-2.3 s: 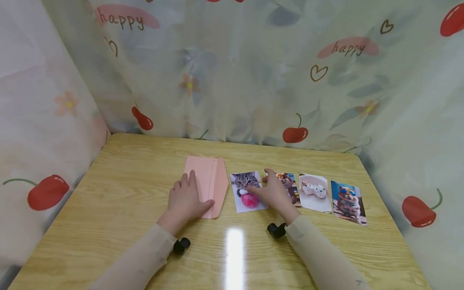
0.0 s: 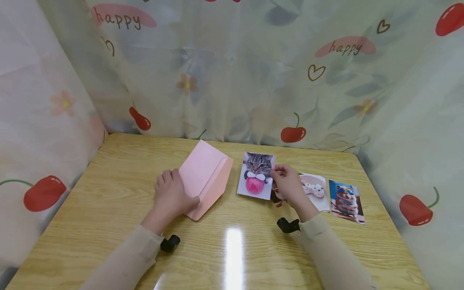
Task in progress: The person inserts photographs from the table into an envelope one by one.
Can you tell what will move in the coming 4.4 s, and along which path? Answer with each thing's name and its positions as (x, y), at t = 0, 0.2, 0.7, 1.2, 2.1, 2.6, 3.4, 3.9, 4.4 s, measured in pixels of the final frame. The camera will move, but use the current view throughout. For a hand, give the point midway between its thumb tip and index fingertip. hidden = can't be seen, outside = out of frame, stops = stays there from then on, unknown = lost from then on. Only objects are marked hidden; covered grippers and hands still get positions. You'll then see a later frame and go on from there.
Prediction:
photo of tabby cat with pink ball: (256, 176) (259, 166) (250, 164) (232, 172) (227, 176) (227, 177) (223, 178) (219, 174) hidden
left hand: (190, 185) (190, 182) (195, 180) (197, 179) (198, 179) (202, 183) (204, 186) (201, 185) (198, 184)
right hand: (269, 169) (273, 164) (264, 163) (249, 170) (238, 171) (236, 170) (226, 175) (232, 171) (255, 169)

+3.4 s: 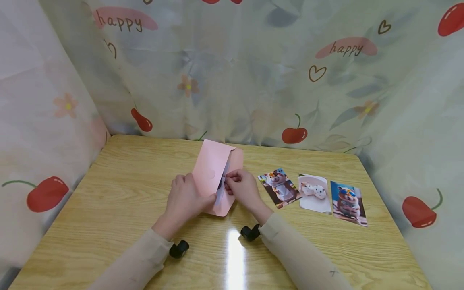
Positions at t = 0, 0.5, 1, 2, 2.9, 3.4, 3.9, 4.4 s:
photo of hamster in white shirt: (279, 188) (279, 188) (279, 188) (279, 188) (273, 187) (271, 186) (272, 189) (268, 168)
right hand: (226, 176) (233, 172) (256, 170) (281, 175) (281, 178) (282, 177) (281, 180) (281, 166)

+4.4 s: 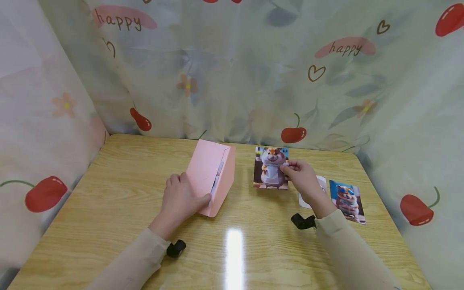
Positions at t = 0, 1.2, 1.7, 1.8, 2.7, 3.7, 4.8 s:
photo of hamster in white shirt: (271, 168) (238, 169) (234, 174) (234, 175) (228, 179) (225, 183) (220, 183)
right hand: (280, 165) (250, 169) (245, 174) (245, 174) (238, 173) (232, 178) (232, 176)

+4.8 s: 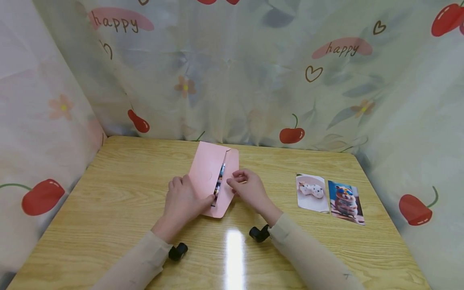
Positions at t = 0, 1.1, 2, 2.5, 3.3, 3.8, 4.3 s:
photo of white figurines on plate: (312, 193) (312, 193) (309, 192) (305, 192) (303, 194) (296, 190) (284, 173)
right hand: (230, 177) (291, 172) (316, 182) (309, 187) (307, 188) (303, 181) (292, 169)

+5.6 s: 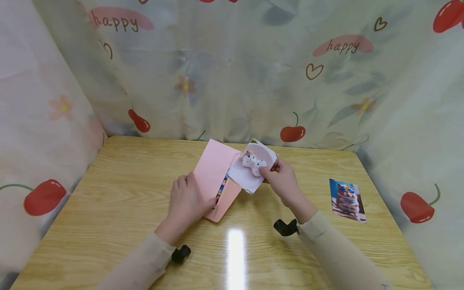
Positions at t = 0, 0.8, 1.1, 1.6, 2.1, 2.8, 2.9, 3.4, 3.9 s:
photo of white figurines on plate: (252, 166) (240, 178) (237, 182) (232, 184) (231, 185) (227, 186) stops
right hand: (261, 165) (250, 176) (246, 180) (243, 176) (242, 175) (236, 175) (234, 175) (232, 177) (244, 170)

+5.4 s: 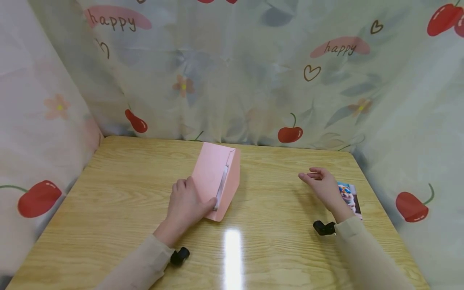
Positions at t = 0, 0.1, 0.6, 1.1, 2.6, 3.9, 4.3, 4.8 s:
photo of hamster in sunglasses: (349, 198) (349, 198) (349, 198) (340, 198) (301, 196) (269, 164) (255, 168) (243, 177)
right hand: (303, 170) (307, 170) (329, 175) (339, 183) (308, 186) (280, 162) (267, 166) (255, 176)

